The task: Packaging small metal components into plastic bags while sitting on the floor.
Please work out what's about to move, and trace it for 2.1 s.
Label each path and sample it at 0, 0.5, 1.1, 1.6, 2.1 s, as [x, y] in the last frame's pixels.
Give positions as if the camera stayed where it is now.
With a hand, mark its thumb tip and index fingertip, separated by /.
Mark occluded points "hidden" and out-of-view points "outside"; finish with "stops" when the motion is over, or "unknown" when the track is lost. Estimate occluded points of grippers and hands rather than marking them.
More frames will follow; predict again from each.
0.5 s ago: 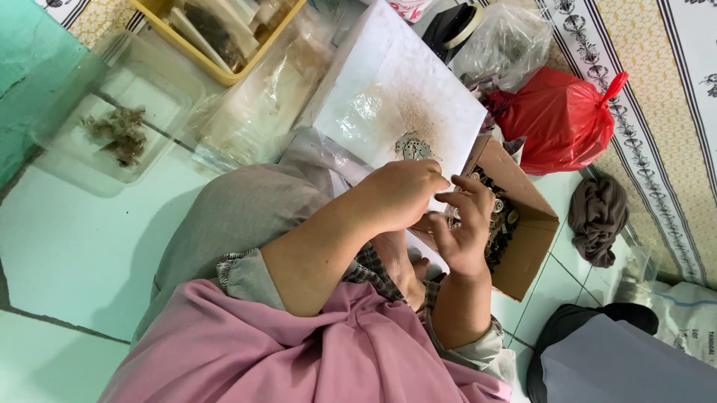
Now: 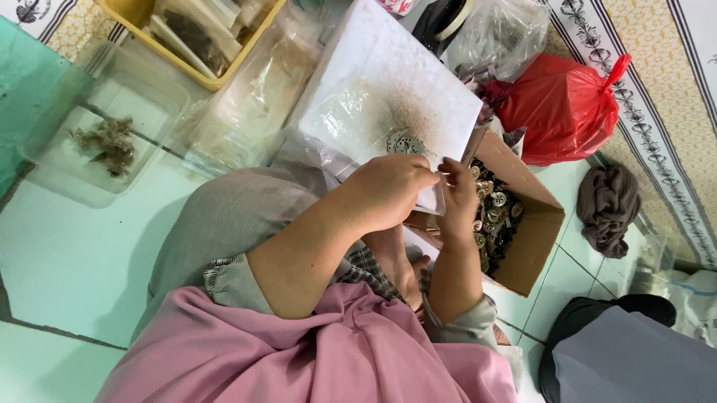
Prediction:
small round metal component: [444, 170] [427, 156] [446, 168] [437, 189] [447, 175]
right hand: [438, 175]/[448, 155] [425, 163]/[428, 150] [451, 163]/[455, 157] [438, 192]/[446, 194] [445, 182]/[448, 174]

